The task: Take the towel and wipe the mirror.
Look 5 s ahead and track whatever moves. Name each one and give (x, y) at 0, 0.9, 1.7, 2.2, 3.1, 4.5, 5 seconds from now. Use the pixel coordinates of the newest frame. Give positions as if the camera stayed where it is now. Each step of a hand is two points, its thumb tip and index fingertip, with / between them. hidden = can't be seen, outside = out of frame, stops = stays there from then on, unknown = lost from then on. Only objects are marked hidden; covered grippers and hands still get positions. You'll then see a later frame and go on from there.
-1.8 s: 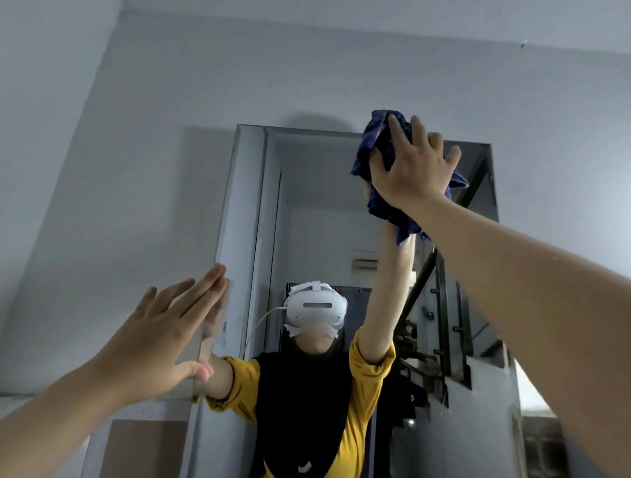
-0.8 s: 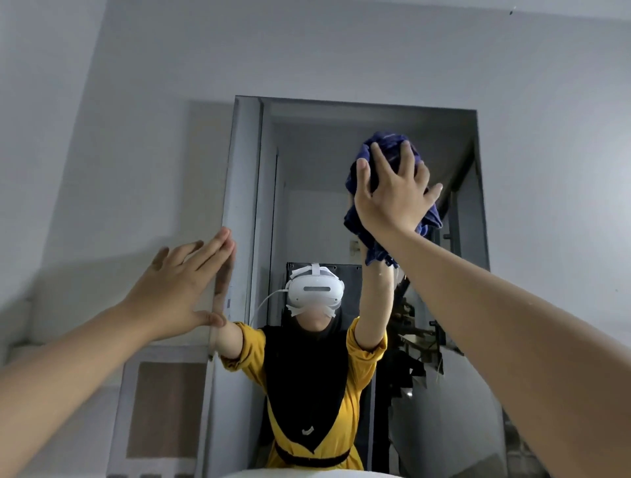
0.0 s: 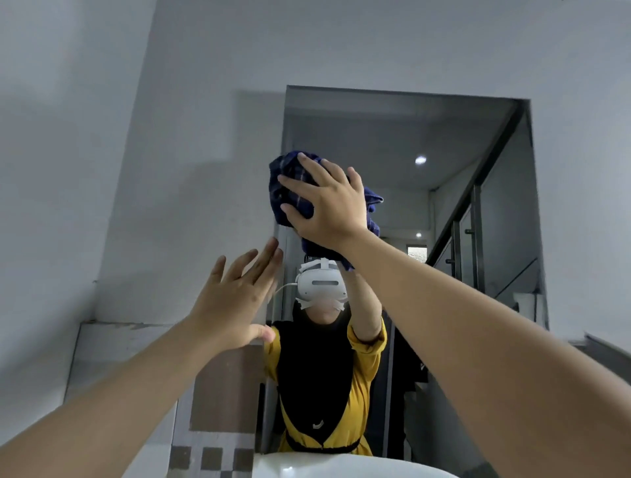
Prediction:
blue plaid towel: (315, 202) (520, 242) (314, 258) (393, 291) (395, 343) (492, 446) (328, 420)
left hand: (279, 337)/(276, 246) (283, 337)/(278, 261) (269, 421)/(270, 324) (266, 427)/(265, 336) (264, 474)/(262, 372) (259, 474)/(258, 383) (241, 461)/(260, 382)
right hand: (287, 205)/(284, 179) (506, 214)/(524, 196) (282, 261)/(291, 233) (367, 303)/(364, 270) (367, 324)/(391, 300) (477, 413)/(505, 395) (299, 416)/(308, 384)

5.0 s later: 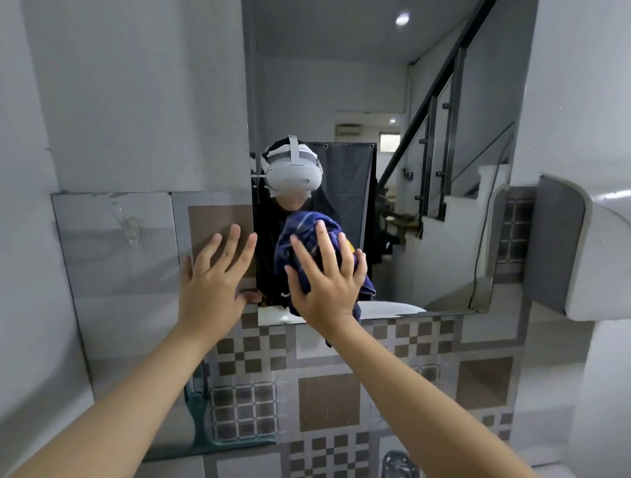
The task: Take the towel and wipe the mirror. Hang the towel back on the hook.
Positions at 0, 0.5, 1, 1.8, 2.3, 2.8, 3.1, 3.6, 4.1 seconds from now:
blue plaid towel: (317, 261) (406, 272) (441, 290) (281, 264) (261, 306) (166, 324) (154, 337) (110, 315) (109, 312)
left hand: (246, 298)/(253, 237) (257, 303)/(252, 239) (257, 306)/(251, 242) (199, 300)/(192, 249) (197, 292)/(189, 254) (156, 265)/(163, 245) (141, 272)/(144, 252) (103, 239)/(97, 224) (91, 244)/(81, 233)
right hand: (292, 260)/(298, 235) (384, 270)/(391, 245) (447, 270)/(472, 266) (254, 261)/(276, 231) (250, 296)/(237, 276) (179, 280)/(180, 262) (161, 279)/(176, 256) (141, 236)/(156, 232) (171, 274)/(152, 241)

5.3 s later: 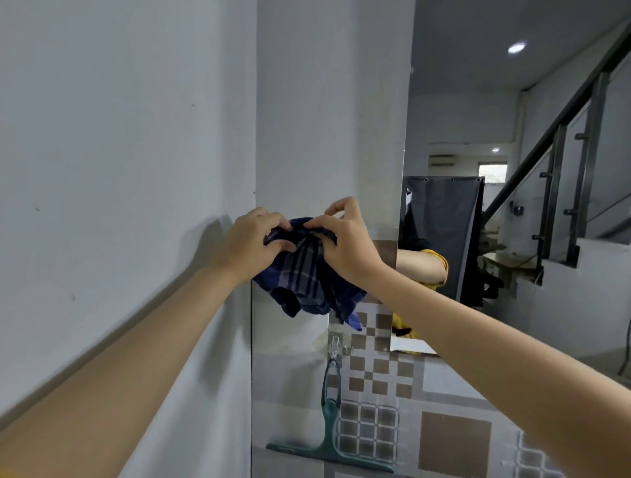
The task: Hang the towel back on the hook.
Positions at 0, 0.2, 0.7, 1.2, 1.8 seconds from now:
blue plaid towel: (308, 271) (301, 261) (302, 276) (299, 283) (301, 284)
left hand: (293, 242)/(292, 230) (286, 227)/(291, 205) (280, 235)/(286, 219) (289, 244)/(293, 233) (275, 253)/(295, 232)
right hand: (322, 230)/(310, 223) (316, 218)/(306, 209) (311, 237)/(302, 223) (306, 251)/(304, 234) (298, 241)/(302, 223)

